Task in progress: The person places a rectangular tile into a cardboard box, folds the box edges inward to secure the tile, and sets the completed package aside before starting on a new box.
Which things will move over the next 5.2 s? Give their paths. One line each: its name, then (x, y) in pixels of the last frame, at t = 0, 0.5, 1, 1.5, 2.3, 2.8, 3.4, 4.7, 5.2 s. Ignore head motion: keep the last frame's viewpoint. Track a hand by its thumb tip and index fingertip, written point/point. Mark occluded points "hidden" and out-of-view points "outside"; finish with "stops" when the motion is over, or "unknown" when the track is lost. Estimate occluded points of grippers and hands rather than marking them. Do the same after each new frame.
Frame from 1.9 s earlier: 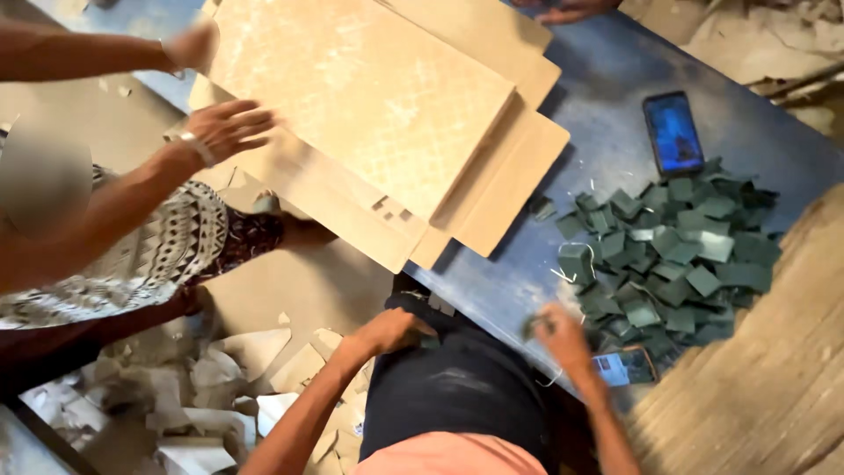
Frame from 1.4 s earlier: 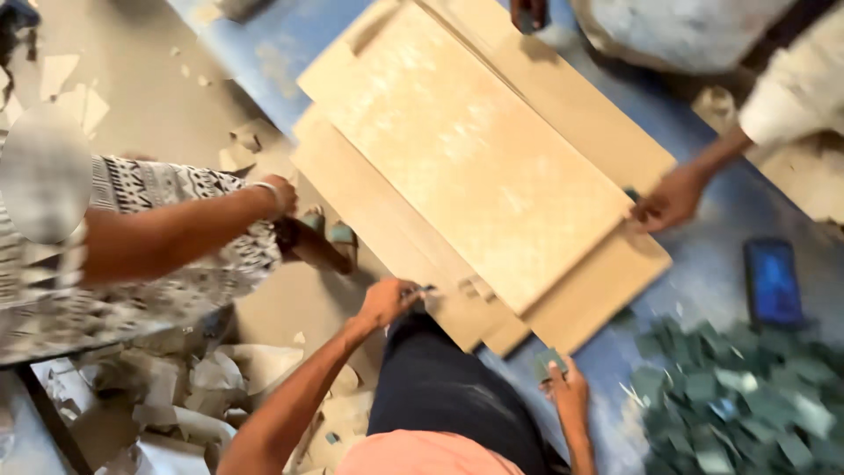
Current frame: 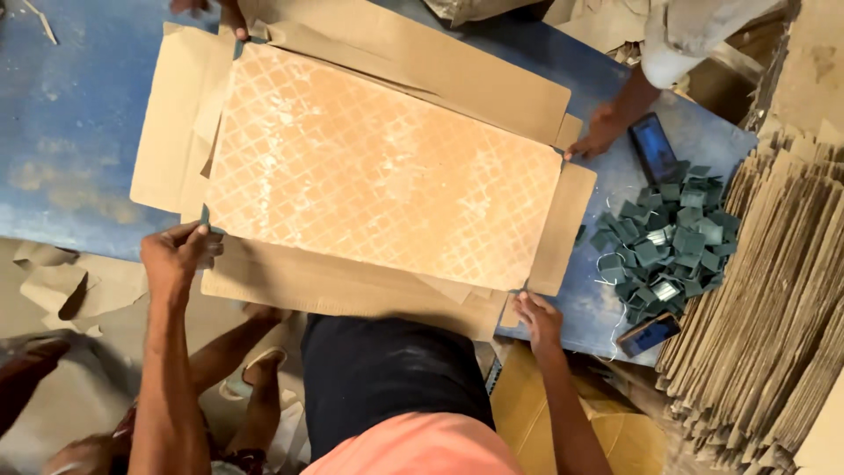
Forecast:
yellow-brown cardboard box: (372, 166) (421, 177) (390, 195) (399, 178) (379, 186) (365, 157) (369, 160) outside hidden
rectangular beige tile: (382, 169) (382, 169) (382, 169) (382, 169) (384, 186) (397, 158) (391, 157) outside hidden
yellow-brown cardboard box: hidden hidden hidden hidden hidden outside outside (288, 208) (245, 213)
dark green corner protector: (208, 222) (228, 226) hidden hidden hidden hidden hidden hidden hidden
left hand: (205, 226)/(207, 223) (226, 226)/(219, 225) (224, 235)/(214, 217) (213, 225)/(194, 235) (259, 201)/(225, 175) (446, 272)/(464, 256) (444, 276)/(438, 246) (336, 308)/(331, 301) (288, 302)/(252, 311)
right hand: (525, 294)/(522, 290) (532, 287)/(536, 278) (498, 288)/(504, 277) (506, 285)/(504, 285) (515, 302)/(505, 290) (602, 302)/(616, 294) outside (391, 333)/(372, 315) (362, 287)/(351, 256)

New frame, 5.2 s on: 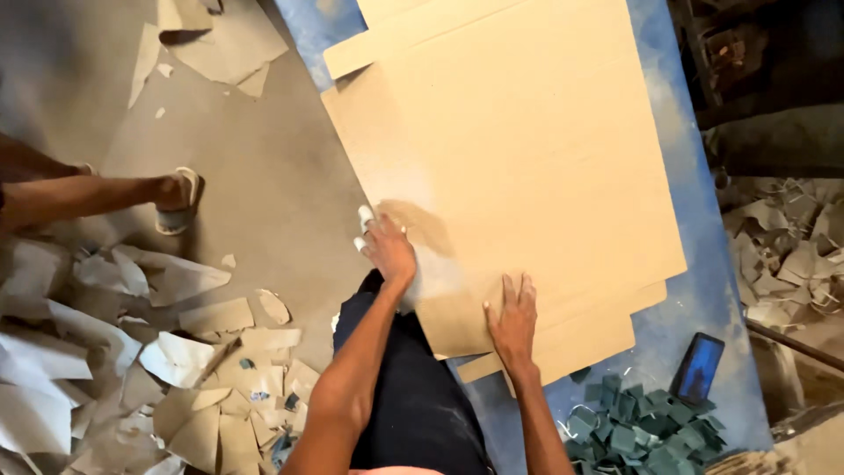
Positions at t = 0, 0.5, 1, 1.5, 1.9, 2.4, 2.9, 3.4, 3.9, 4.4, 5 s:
yellow-brown cardboard box: (508, 172) (498, 164) (479, 174) (522, 191) (539, 208) (560, 226) stops
dark green corner protector: hidden hidden hidden hidden (582, 411) (589, 441) outside outside outside (439, 338) (415, 91)
dark green corner protector: hidden hidden hidden hidden hidden hidden hidden (645, 448) (588, 441) (529, 434) (506, 394)
left hand: (406, 236)/(378, 211) (451, 207)/(398, 216) (451, 210)/(398, 219) (454, 228)/(403, 230) (461, 389)/(458, 353) outside/(505, 462) outside/(509, 472) outside/(477, 473) outside/(479, 474) (445, 339)/(432, 330) (420, 98)/(396, 104)
right hand: (486, 303)/(507, 274) (609, 242)/(641, 225) (621, 269)/(621, 261) (451, 404)/(454, 388) (511, 455)/(522, 444) (587, 431)/(569, 430) outside (624, 460)/(633, 451) outside (525, 440)/(523, 431) (510, 403)/(508, 396)

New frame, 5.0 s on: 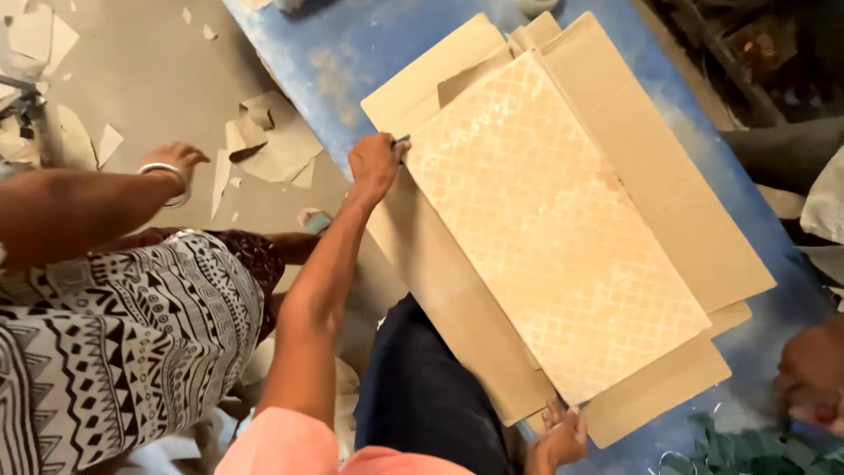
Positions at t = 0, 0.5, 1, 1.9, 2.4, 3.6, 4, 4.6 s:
yellow-brown cardboard box: (561, 231) (561, 231) (561, 231) (561, 231) (561, 231) (522, 237) (532, 242) (533, 236)
dark green corner protector: (401, 142) (389, 151) (388, 150) (388, 158) (383, 157) (377, 162) hidden hidden
left hand: (406, 146)/(390, 156) (392, 151)/(383, 162) (390, 152)/(380, 164) (382, 154)/(382, 161) (378, 158)/(376, 162) (373, 164)/(363, 155) (383, 179)/(403, 144) (390, 166)/(370, 171)
right hand: (574, 411)/(571, 405) (565, 406)/(561, 401) (568, 402)/(562, 400) (561, 403)/(555, 399) (562, 406)/(555, 400) unknown

